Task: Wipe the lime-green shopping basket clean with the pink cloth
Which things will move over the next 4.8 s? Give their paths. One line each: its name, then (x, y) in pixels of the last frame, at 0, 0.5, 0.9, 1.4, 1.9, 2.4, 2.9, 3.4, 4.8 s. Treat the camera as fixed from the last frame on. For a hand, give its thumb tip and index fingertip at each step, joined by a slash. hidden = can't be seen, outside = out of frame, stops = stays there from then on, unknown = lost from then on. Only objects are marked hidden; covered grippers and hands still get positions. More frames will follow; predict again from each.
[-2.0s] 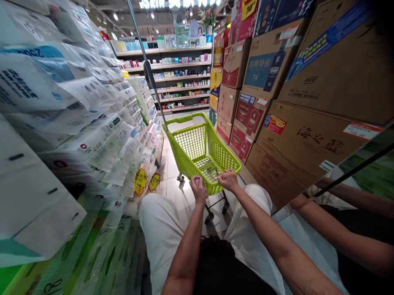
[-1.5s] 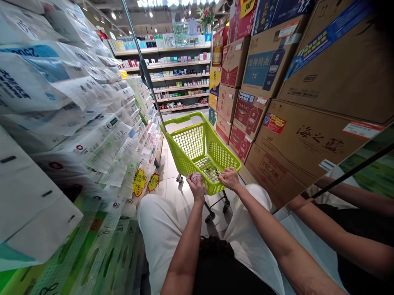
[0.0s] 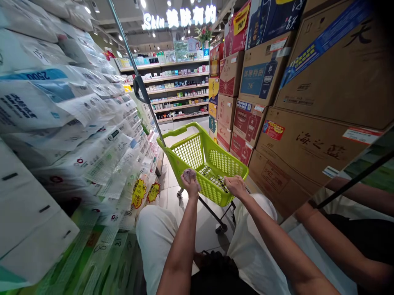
pink cloth: (189, 175) (194, 173) (200, 176) (189, 163) (197, 166) (187, 164) (177, 164) (182, 170) (188, 171)
left hand: (192, 175)/(188, 176) (195, 170)/(192, 170) (202, 177)/(197, 174) (190, 167)/(193, 160) (196, 171)/(201, 164) (186, 167)/(189, 161) (178, 169)/(179, 161) (180, 174)/(184, 167) (189, 178)/(192, 171)

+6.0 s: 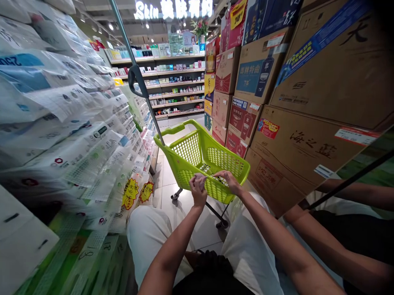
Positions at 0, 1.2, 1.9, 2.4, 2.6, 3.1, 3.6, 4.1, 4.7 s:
pink cloth: (199, 180) (217, 191) (210, 182) (201, 178) (196, 182) (187, 174) (191, 173) (182, 166) (174, 167)
left hand: (204, 190)/(207, 182) (222, 198)/(227, 197) (208, 191)/(212, 189) (201, 187)/(204, 183) (196, 187)/(199, 182) (191, 179)/(193, 175) (192, 180)/(196, 175) (186, 176)/(187, 168) (178, 170)/(178, 167)
right hand: (225, 172)/(213, 177) (231, 167)/(217, 172) (228, 168)/(215, 176) (227, 170)/(214, 178) (221, 171)/(212, 179) (213, 179)/(212, 181) (210, 173)/(213, 176) stops

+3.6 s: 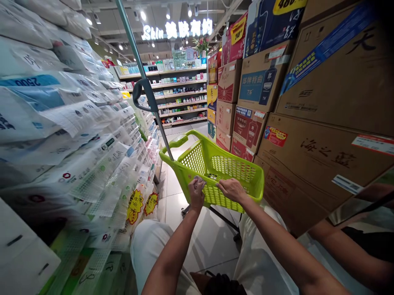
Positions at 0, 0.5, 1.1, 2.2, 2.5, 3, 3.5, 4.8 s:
pink cloth: (198, 183) (188, 176) (180, 177) (178, 185) (176, 176) (181, 177) (187, 178) (186, 170)
left hand: (199, 191)/(202, 185) (192, 186)/(193, 178) (184, 180)/(183, 177) (184, 185)/(181, 180) (183, 182)/(180, 176) (187, 185)/(184, 176) (192, 186)/(189, 175) (190, 175)/(195, 170)

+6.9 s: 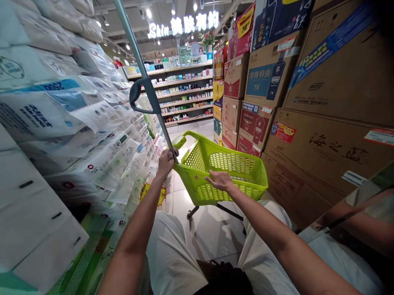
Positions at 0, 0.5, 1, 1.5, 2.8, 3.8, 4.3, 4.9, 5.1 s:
lime-green shopping basket cart: (217, 170) (218, 168) (217, 168) (217, 165) (225, 171) (227, 171) (230, 171) stops
pink cloth: (172, 155) (181, 172) (183, 180) (185, 175) hidden (170, 169) (178, 169) (180, 174) (179, 180)
left hand: (174, 160)/(176, 154) (183, 178)/(182, 168) (189, 182)/(185, 175) (190, 177)/(187, 174) unknown
right hand: (205, 178)/(211, 176) (206, 175)/(213, 176) (206, 175)/(213, 176) (212, 170)/(217, 172) (223, 175)/(228, 178) (205, 172)/(208, 175) (213, 172)/(215, 176) (218, 172)/(219, 177) (217, 172)/(218, 177)

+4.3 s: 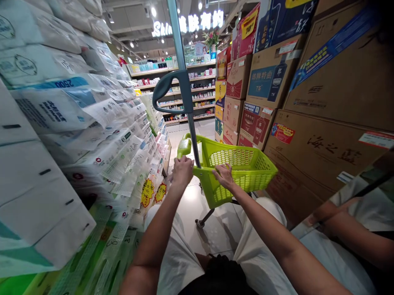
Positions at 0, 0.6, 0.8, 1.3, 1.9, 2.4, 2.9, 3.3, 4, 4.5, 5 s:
lime-green shopping basket cart: (229, 169) (231, 168) (230, 169) (230, 171) (229, 169) (228, 170) (226, 171) (223, 171) (222, 169) (225, 167) (220, 169)
pink cloth: (179, 166) (181, 170) (179, 176) (178, 175) (186, 165) (186, 178) (183, 170) (190, 189) (199, 174) (210, 157) (214, 180)
left hand: (187, 166)/(192, 165) (193, 170)/(199, 169) (193, 170)/(196, 173) (189, 172)/(198, 171) (183, 176)/(198, 168) (198, 180)/(208, 177) (187, 180)/(187, 163) (204, 189)/(192, 180) (200, 176)/(204, 168) (219, 156)/(222, 148) (209, 188)/(215, 187)
right hand: (212, 169)/(214, 174) (218, 170)/(219, 174) (216, 170)/(217, 175) (221, 172)/(222, 177) (226, 173)/(227, 178) (225, 172)/(225, 177) (225, 171)/(228, 179) (229, 172)/(229, 179) (228, 169)/(228, 175) stops

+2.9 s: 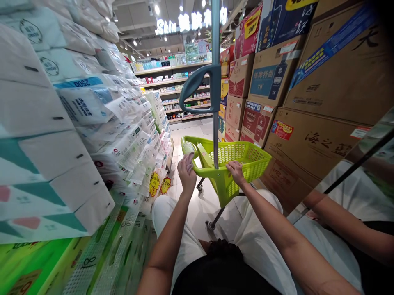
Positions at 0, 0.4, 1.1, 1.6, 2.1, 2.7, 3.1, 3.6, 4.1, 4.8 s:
lime-green shopping basket cart: (227, 165) (224, 165) (223, 163) (226, 162) (222, 163) (216, 160) (214, 165) stops
pink cloth: (188, 162) (193, 180) (202, 166) (213, 149) (216, 171) (211, 169) (186, 159) (182, 164) (183, 163) (177, 152)
left hand: (192, 171)/(191, 156) (206, 180)/(195, 172) (203, 168)/(206, 161) (221, 149)/(223, 141) (211, 177)/(217, 176) (207, 176)/(216, 167) (190, 166)/(189, 154) (185, 167)/(180, 164) (191, 165)/(180, 161) (182, 156)/(185, 154)
right hand: (226, 165)/(229, 172) (229, 166)/(230, 172) (229, 163)/(229, 169) (229, 163)/(229, 170) (231, 163)/(231, 168) (226, 177)/(221, 173) (235, 173)/(230, 177) (234, 174)/(231, 178) (234, 173)/(231, 178) (237, 168)/(235, 173)

